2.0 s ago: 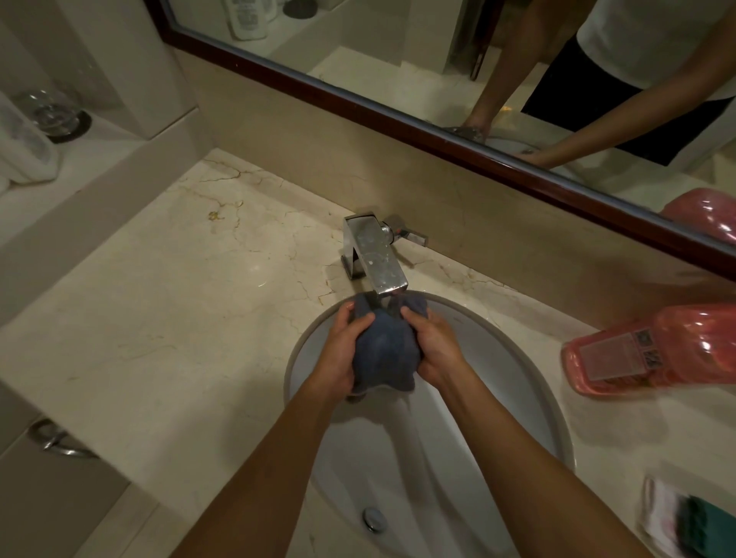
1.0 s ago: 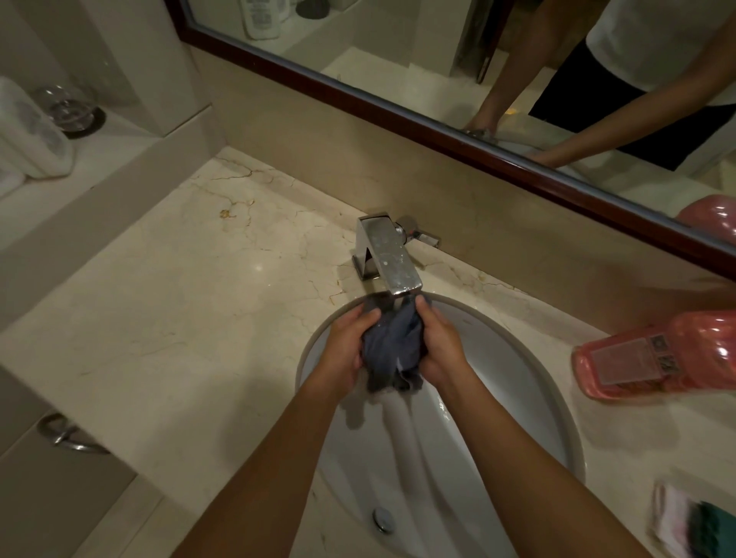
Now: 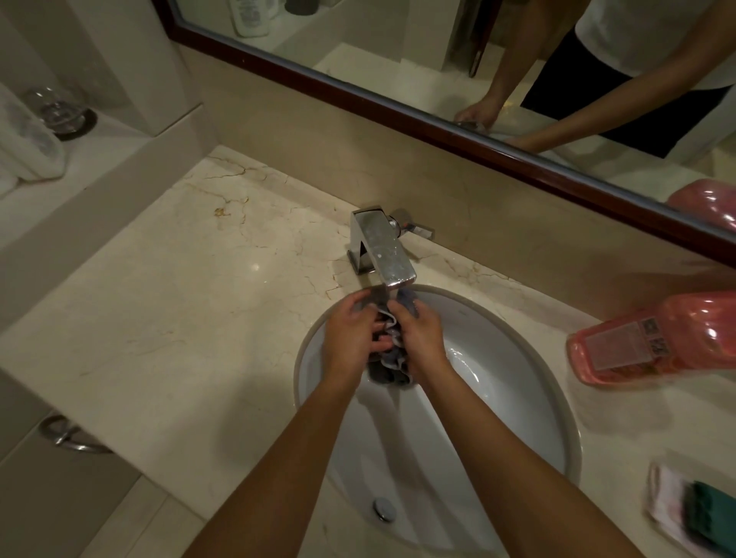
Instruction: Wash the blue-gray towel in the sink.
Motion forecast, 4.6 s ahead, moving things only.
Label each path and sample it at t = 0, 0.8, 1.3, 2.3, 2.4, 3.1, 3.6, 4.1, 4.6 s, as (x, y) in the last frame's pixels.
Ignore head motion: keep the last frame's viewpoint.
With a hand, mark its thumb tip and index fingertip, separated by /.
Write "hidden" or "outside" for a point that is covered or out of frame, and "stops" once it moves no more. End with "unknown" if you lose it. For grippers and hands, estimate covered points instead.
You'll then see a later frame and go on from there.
blue-gray towel: (389, 341) (404, 344) (384, 357) (397, 366) (394, 368) (398, 359) (399, 377) (400, 364) (398, 370)
left hand: (367, 302)/(373, 293) (387, 305)/(397, 306) (360, 317)/(398, 334) (370, 322)/(401, 338) (364, 323)/(403, 347) (379, 304)/(396, 305) (365, 321)/(411, 354) (375, 295)/(397, 303) (385, 317)/(408, 335)
right hand: (393, 302)/(386, 302) (426, 315)/(393, 330) (386, 306)/(377, 312) (394, 309)/(381, 322) (393, 312)/(383, 319) (434, 313)/(402, 331) (397, 313)/(390, 319) (415, 311)/(386, 327) (406, 294)/(392, 303)

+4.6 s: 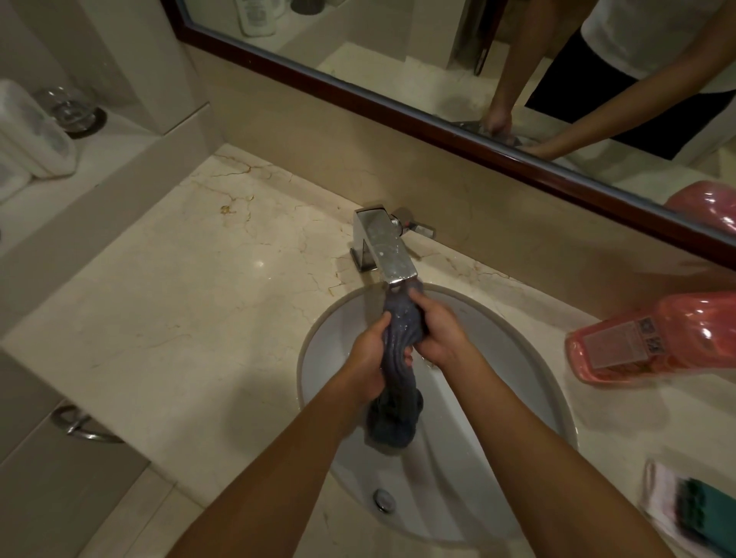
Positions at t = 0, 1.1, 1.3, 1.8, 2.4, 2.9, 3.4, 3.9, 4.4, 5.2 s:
blue-gray towel: (398, 366) (390, 365) (390, 364) (392, 368) (388, 360) (397, 357) (402, 360) (396, 359) (402, 353) (392, 344)
left hand: (386, 313)/(408, 331) (377, 288)/(385, 301) (377, 287)/(386, 297) (371, 293)/(389, 306) (381, 317)/(384, 314) (374, 297)/(383, 294) (392, 318)/(407, 333) (384, 308)/(404, 305) (368, 286)/(386, 289) (376, 301)/(410, 328)
right hand: (406, 291)/(393, 300) (404, 299)/(402, 302) (408, 298)/(413, 293) (410, 316)/(394, 316) (422, 297)/(400, 300) (390, 322)/(389, 320) (415, 313)/(397, 301) (415, 310)/(386, 323) (405, 312)/(395, 316) (407, 304)/(390, 303)

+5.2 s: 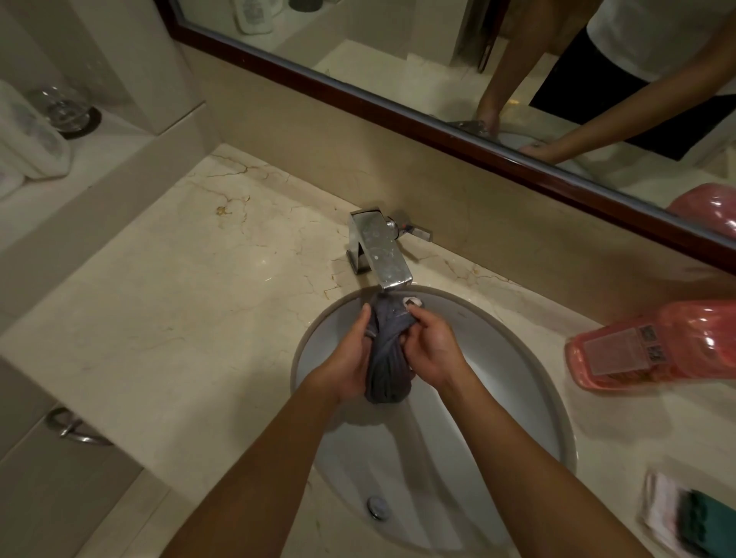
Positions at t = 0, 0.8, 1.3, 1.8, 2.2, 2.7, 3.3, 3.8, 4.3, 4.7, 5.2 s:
blue-gray towel: (388, 349) (388, 348) (396, 340) (395, 341) (408, 339) (407, 347) (398, 345) (398, 344) (388, 343) (393, 348) (390, 352)
left hand: (371, 305)/(407, 331) (376, 311)/(396, 315) (385, 309)/(391, 304) (366, 295)/(387, 300) (377, 306)/(386, 307) (382, 293)/(401, 307) (364, 293)/(410, 303) (371, 296)/(389, 302) (369, 306)/(383, 309) (374, 302)/(394, 315) (368, 301)/(390, 326)
right hand: (403, 307)/(386, 307) (394, 308)/(384, 320) (420, 300)/(406, 298) (411, 306)/(404, 298) (434, 306)/(438, 293) (417, 311)/(407, 309) (396, 304)/(394, 301) (398, 306)/(404, 303) (392, 310)/(391, 304) (391, 307)/(381, 314) (387, 315)/(378, 327)

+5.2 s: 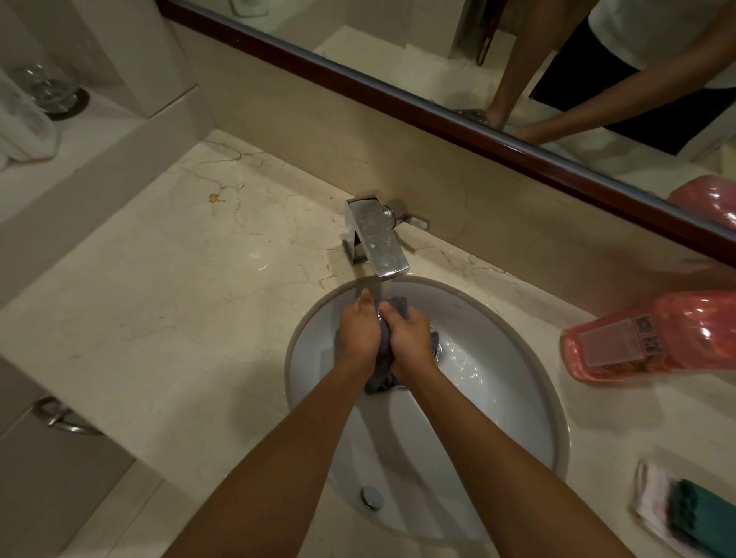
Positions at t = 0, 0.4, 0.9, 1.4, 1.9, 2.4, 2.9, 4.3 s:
blue-gray towel: (385, 343) (383, 337) (368, 339) (372, 335) (375, 337) (386, 338) (380, 339) (385, 335)
left hand: (363, 291)/(385, 317) (368, 288)/(381, 299) (346, 302)/(350, 295) (353, 285)/(357, 290) (336, 286)/(371, 287) (362, 289)/(391, 302) (369, 287)/(386, 303) (365, 300)/(390, 314)
right hand: (382, 305)/(374, 317) (396, 291)/(373, 298) (387, 303)/(376, 300) (390, 289)/(379, 291) (386, 300)/(371, 308) (392, 284)/(381, 281) (397, 288)/(379, 295) (394, 289)/(386, 302)

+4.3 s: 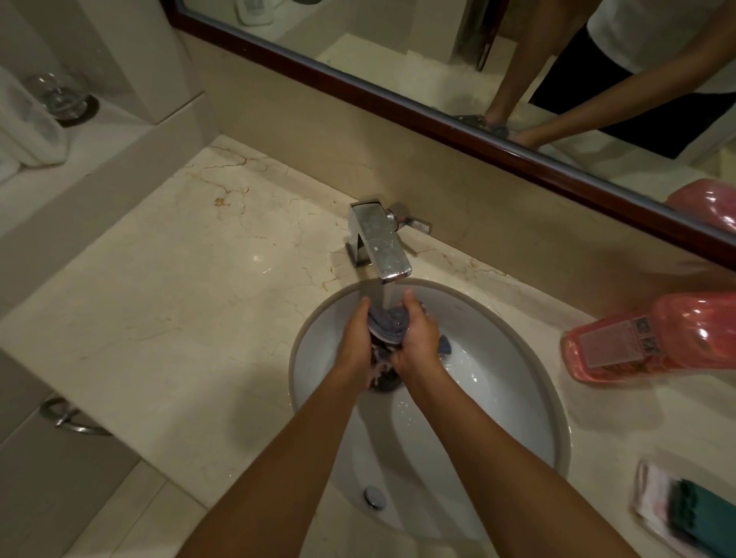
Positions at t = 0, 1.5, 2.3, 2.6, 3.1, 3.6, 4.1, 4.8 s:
blue-gray towel: (389, 336) (400, 340) (392, 331) (391, 331) (393, 339) (410, 348) (491, 351) (529, 278)
left hand: (369, 302)/(393, 316) (373, 295)/(399, 312) (376, 296)/(389, 300) (370, 294)/(383, 301) (367, 295)/(382, 309) (386, 299)/(402, 319) (484, 256)/(488, 265) (571, 241)/(535, 238)
right hand: (398, 291)/(389, 304) (425, 297)/(414, 311) (412, 285)/(396, 296) (414, 287)/(396, 299) (438, 225)/(424, 222) (462, 255)/(442, 247) (511, 294)/(464, 301) (553, 261)/(527, 260)

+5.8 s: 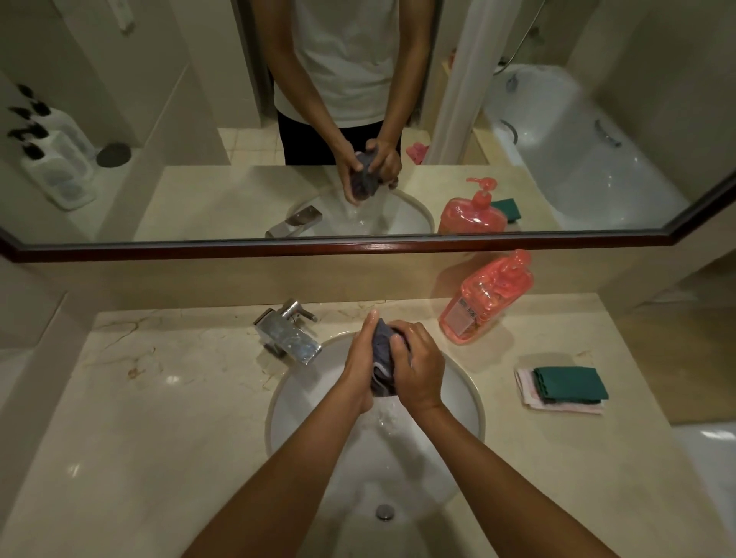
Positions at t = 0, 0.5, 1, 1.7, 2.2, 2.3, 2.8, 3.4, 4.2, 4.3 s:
blue-gray towel: (383, 357) (400, 331) (386, 330) (393, 340) (403, 338) (407, 338) (409, 344) (421, 314) (426, 315) (428, 315)
left hand: (381, 310)/(403, 337) (399, 314)/(392, 310) (372, 300)/(381, 324) (378, 304)/(386, 332) (394, 302)/(397, 305) (395, 295)/(407, 304) (410, 307)/(417, 321) (420, 292)/(419, 293) (409, 281)/(421, 299) (407, 279)/(419, 296)
right hand: (398, 332)/(392, 326) (413, 292)/(373, 309) (394, 305)/(389, 305) (404, 319)/(396, 330) (412, 304)/(406, 321) (413, 300)/(410, 321) (416, 308)/(430, 333) (449, 287)/(431, 279) (430, 293)/(444, 301) (433, 293)/(447, 303)

